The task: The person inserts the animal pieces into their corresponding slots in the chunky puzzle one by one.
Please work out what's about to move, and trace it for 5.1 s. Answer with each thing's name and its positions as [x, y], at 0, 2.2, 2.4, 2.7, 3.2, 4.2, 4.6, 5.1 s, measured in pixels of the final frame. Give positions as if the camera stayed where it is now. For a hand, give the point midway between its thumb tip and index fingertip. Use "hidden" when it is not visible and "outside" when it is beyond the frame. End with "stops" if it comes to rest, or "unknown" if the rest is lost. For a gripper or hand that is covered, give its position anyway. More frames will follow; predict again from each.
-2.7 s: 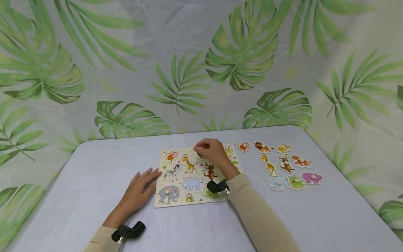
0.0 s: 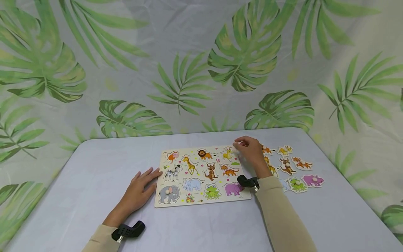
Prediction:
right hand: [236, 142] [248, 146] [248, 147] [248, 147] [248, 147] [248, 146] [248, 145] [247, 143]

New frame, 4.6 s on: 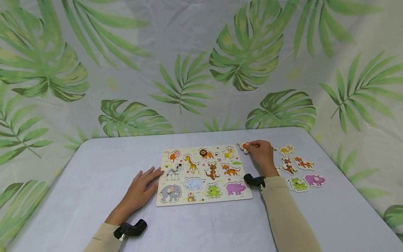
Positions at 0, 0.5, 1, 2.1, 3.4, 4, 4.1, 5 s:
orange monkey puzzle piece: [245, 146] [243, 143] [241, 141] [230, 141] [208, 139] [197, 138] [194, 139] [180, 140]
right hand: [250, 145] [248, 142] [245, 140] [234, 140] [213, 137] [201, 138] [199, 138] [184, 139]

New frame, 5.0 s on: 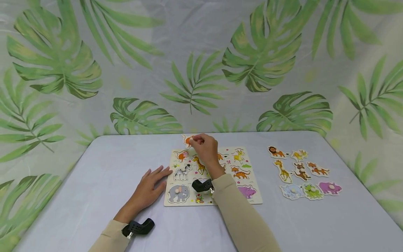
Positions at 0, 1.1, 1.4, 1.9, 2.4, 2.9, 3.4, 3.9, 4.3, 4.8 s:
orange monkey puzzle piece: [189, 141] [180, 150] [180, 151] [182, 153] stops
right hand: [194, 140] [185, 148] [186, 150] stops

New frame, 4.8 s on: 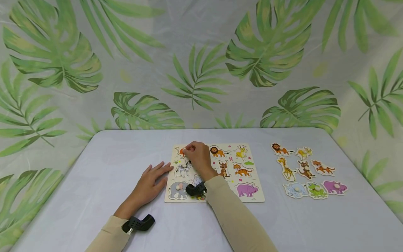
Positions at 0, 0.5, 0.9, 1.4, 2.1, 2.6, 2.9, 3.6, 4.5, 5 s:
right hand: [187, 149] [187, 150] [187, 149] [187, 150] [187, 150] [187, 150] [186, 150] [186, 146] [196, 139] [202, 131]

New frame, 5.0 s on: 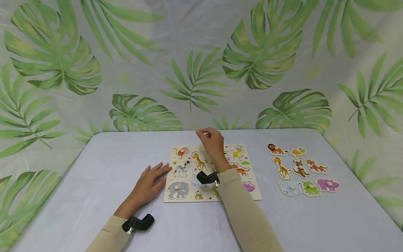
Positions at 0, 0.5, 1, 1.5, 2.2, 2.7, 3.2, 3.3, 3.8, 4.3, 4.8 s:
right hand: [200, 132] [212, 126] [225, 126] [237, 130] [259, 136] [270, 142] [277, 148] [278, 149] [280, 159] [282, 165] [282, 166]

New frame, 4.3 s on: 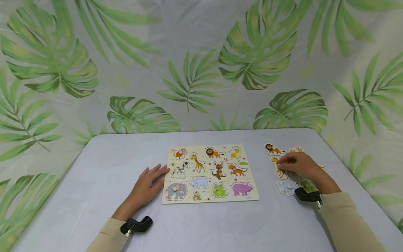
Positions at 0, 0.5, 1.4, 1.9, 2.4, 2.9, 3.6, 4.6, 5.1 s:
yellow giraffe puzzle piece: [279, 168] [279, 168] [277, 164] [274, 163] [268, 164] [257, 160] [236, 156] [210, 157] [203, 156]
right hand: [279, 164] [280, 166] [278, 161] [275, 160] [269, 161] [258, 157] [236, 154] [212, 153] [204, 153]

